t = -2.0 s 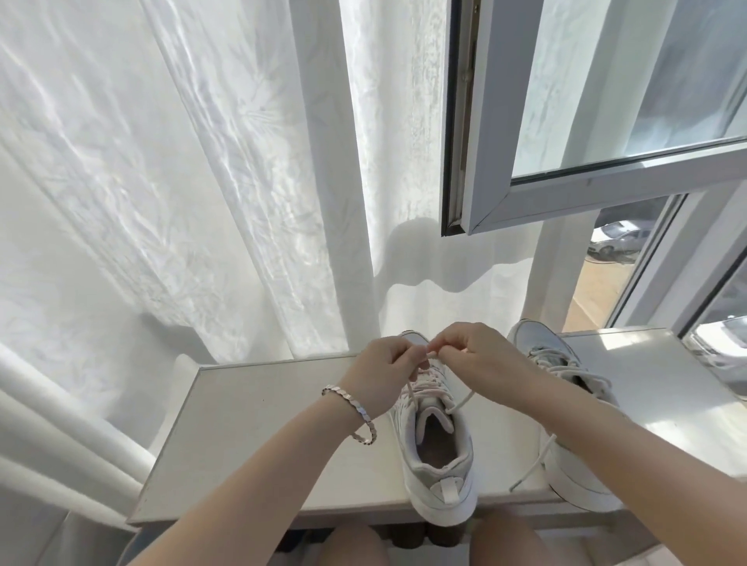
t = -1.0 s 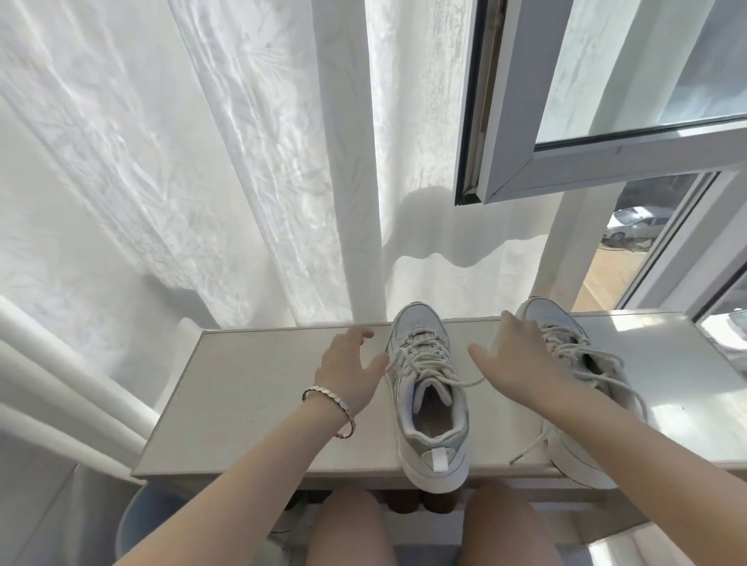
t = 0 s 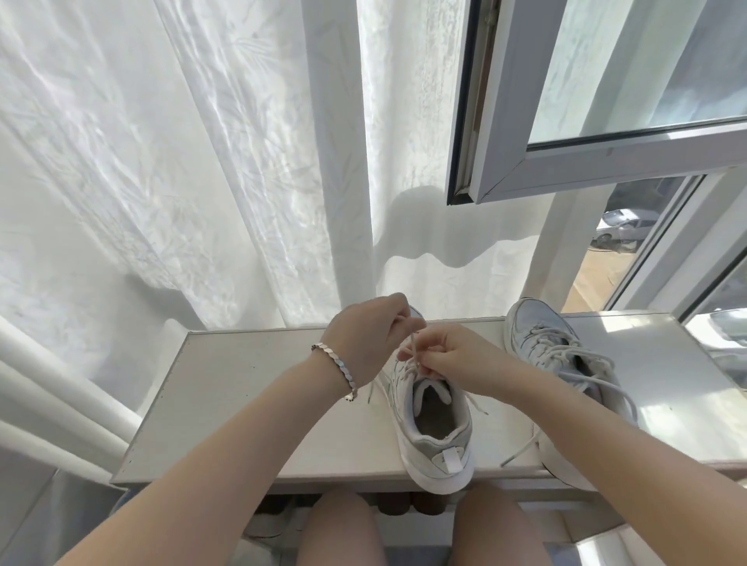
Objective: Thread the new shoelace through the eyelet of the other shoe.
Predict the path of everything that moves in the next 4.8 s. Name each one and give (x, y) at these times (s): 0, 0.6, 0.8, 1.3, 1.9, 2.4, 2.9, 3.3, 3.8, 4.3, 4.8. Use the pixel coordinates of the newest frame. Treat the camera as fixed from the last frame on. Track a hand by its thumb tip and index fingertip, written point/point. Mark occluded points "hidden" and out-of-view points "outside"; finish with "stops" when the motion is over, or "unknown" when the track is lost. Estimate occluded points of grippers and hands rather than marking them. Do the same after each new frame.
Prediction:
white sneaker: (431, 406) (431, 406) (431, 406) (431, 406) (436, 401) (436, 397) (430, 398) (425, 404) (430, 406) (436, 414) (443, 394)
white shoelace tied into a bow: (413, 359) (416, 356) (422, 356) (423, 357) (422, 356) (425, 367) (420, 367) (418, 376) (423, 364) (427, 369) (429, 356)
left hand: (422, 310)/(402, 320) (413, 343)/(416, 342) (430, 356)/(416, 360) (432, 358)/(420, 359) (419, 355)/(417, 357) (378, 359)/(367, 377) (379, 341)/(389, 363) (434, 326)/(435, 338) (427, 369)/(423, 353) (395, 348)/(400, 376) (402, 349)/(414, 370)
right hand: (417, 355)/(416, 373) (409, 334)/(404, 347) (417, 337)/(426, 326) (433, 362)/(418, 360) (428, 354)/(434, 366) (482, 359)/(495, 380) (448, 361)/(450, 344) (414, 380)/(412, 387) (426, 360)/(409, 347) (444, 347)/(455, 380) (472, 329)/(489, 351)

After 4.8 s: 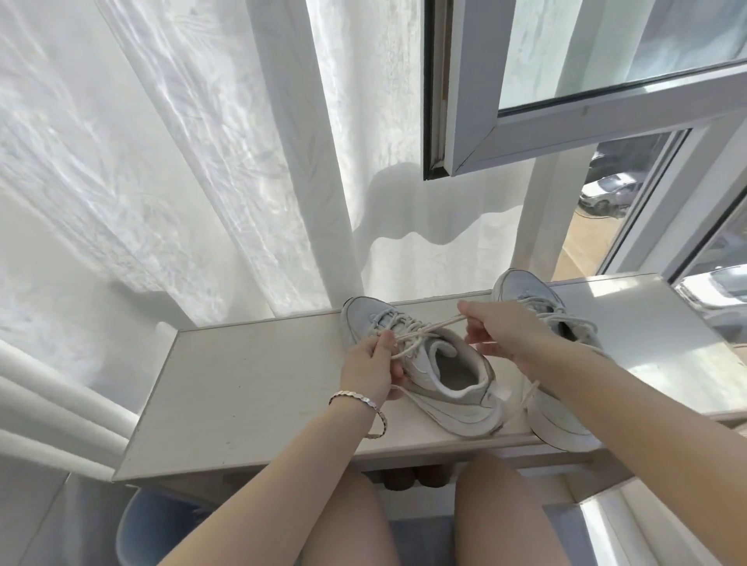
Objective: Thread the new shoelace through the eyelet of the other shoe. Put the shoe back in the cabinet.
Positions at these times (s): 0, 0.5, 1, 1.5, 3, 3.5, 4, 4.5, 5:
white sneaker: (427, 370) (401, 366) (400, 366) (334, 380) (318, 363) stops
white sneaker: (553, 359) (553, 359) (553, 361) (480, 377) (459, 382) stops
white shoelace tied into a bow: (413, 334) (406, 333) (420, 333) (348, 349) (318, 351) stops
white shoelace: (553, 320) (553, 320) (545, 329) (470, 344) (453, 351) (456, 354) (456, 355) (454, 356) (446, 354)
left hand: (388, 328)/(400, 349) (404, 352)/(395, 318) (396, 340)/(414, 318) (319, 358)/(341, 333) (432, 323)/(428, 332) (452, 319)/(453, 318) (453, 320)/(439, 334) (447, 318)/(451, 321) (431, 333)/(428, 330)
right hand: (455, 303)/(472, 324) (466, 308)/(471, 321) (578, 377)/(580, 360) (500, 379)/(497, 358) (451, 322)/(451, 323) (453, 336)/(463, 328) (453, 336)/(459, 332) (454, 335)/(460, 331) (448, 337)/(439, 332)

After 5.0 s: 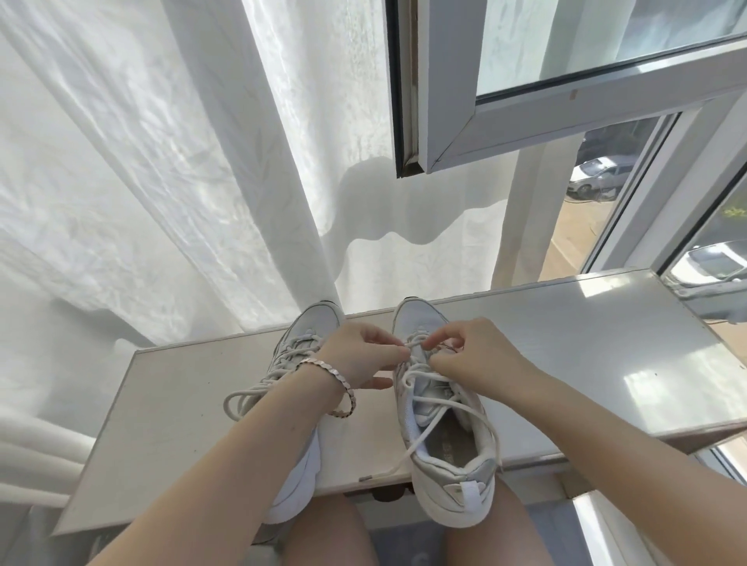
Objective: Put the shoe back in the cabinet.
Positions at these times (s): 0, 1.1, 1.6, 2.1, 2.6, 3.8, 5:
white sneaker: (441, 413) (442, 413) (442, 414) (443, 418) (448, 423) (451, 421) (455, 421)
white shoelace: (427, 373) (432, 370) (427, 376) (432, 378) (433, 379) (439, 382) (450, 382)
left hand: (410, 351)/(406, 348) (406, 343)/(412, 359) (408, 346)/(410, 351) (408, 367)/(411, 360) (419, 361)/(420, 349) (427, 345)/(418, 357) (451, 356)/(451, 365)
right hand: (429, 354)/(418, 350) (425, 329)/(428, 331) (401, 359)/(405, 365) (429, 357)/(430, 369) (433, 366)/(438, 360) (443, 394)/(449, 377) (453, 359)/(468, 353)

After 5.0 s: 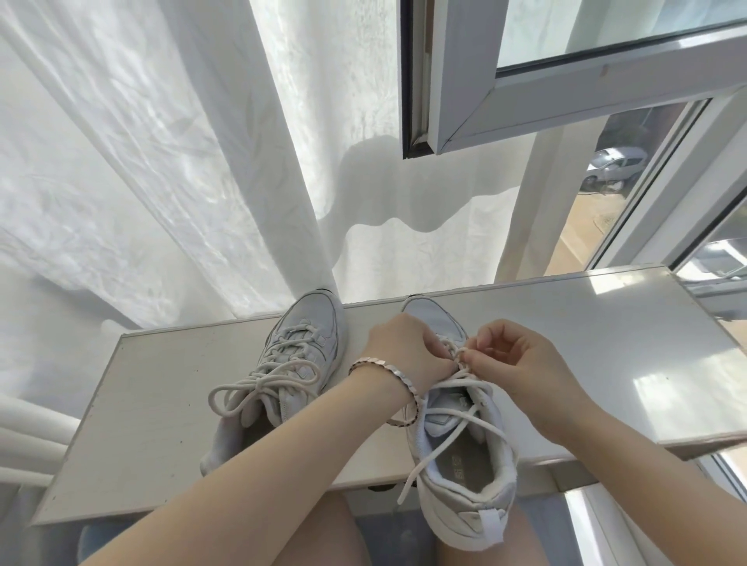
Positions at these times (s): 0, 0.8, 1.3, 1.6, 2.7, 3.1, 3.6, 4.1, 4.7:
white sneaker: (456, 422) (454, 425) (454, 427) (452, 428) (441, 422) (436, 419) (439, 420) (442, 424) (449, 421)
white shoelace: (453, 380) (449, 381) (446, 383) (439, 380) (446, 382) (434, 379) (430, 376) (436, 382) (446, 379)
left hand: (455, 353)/(455, 362) (444, 354)/(439, 357) (452, 345)/(452, 362) (452, 393)/(437, 349) (433, 394)/(431, 377) (423, 396)/(406, 376) (425, 405)/(410, 381) (443, 396)/(420, 378) (457, 402)/(431, 364)
right hand: (457, 357)/(474, 352) (458, 357)/(478, 358) (462, 361)/(480, 362) (450, 358)/(449, 357) (447, 432)/(458, 383) (446, 420)/(453, 381) (414, 353)/(413, 354) (431, 361)/(436, 369) (454, 365)/(454, 372)

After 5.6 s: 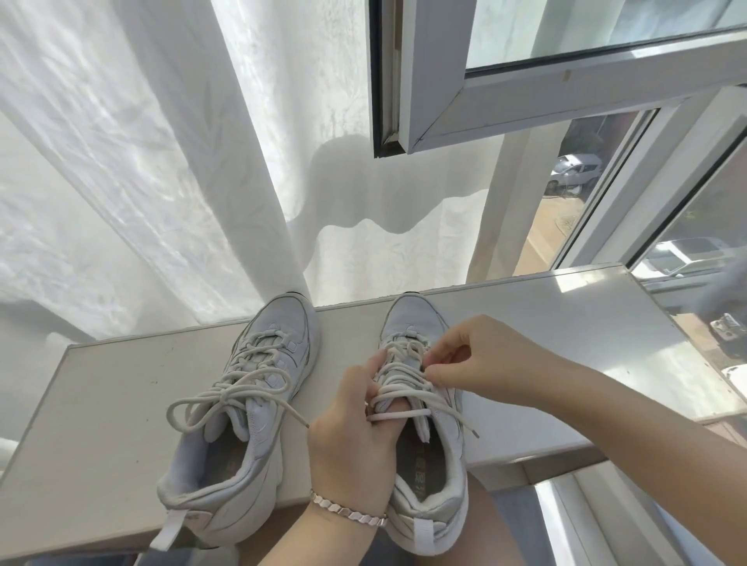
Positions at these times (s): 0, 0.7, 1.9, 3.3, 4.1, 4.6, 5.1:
left hand: (415, 391)/(387, 393) (416, 391)/(383, 371) (407, 345)/(402, 356) (394, 345)/(379, 358) (384, 349)/(373, 356) (361, 343)/(367, 363) (365, 335)/(350, 363)
right hand: (419, 370)/(412, 373) (435, 340)/(431, 357) (430, 426)/(438, 385) (414, 408)/(426, 382) (411, 408)/(423, 384) stops

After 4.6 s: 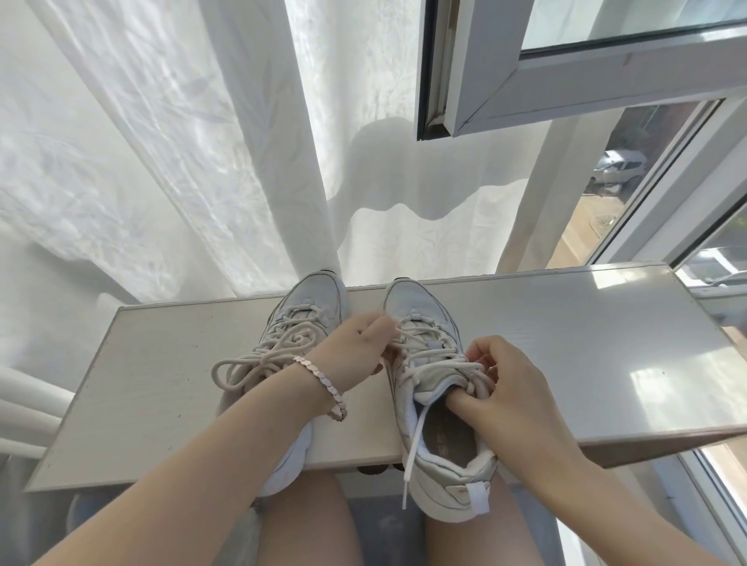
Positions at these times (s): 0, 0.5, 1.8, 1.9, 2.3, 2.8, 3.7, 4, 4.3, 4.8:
white shoelace: (428, 357) (427, 357) (414, 363) (415, 363) (418, 366) (424, 369) (438, 366) (444, 362) stops
left hand: (393, 323)/(398, 342) (397, 316)/(383, 340) (431, 373)/(413, 333) (434, 381)/(415, 332) (430, 375)/(417, 338) (428, 376)/(412, 343) (438, 368)/(424, 346) (440, 369)/(436, 340) (437, 367)/(455, 350) (441, 377)/(445, 361)
right hand: (443, 387)/(456, 366) (438, 385)/(453, 364) (407, 340)/(403, 343) (416, 343)/(416, 350) (411, 350)/(417, 377) (407, 348)/(414, 365) (458, 352)/(461, 367) (462, 342)/(459, 319) (460, 333)/(466, 322) (477, 361)/(476, 368)

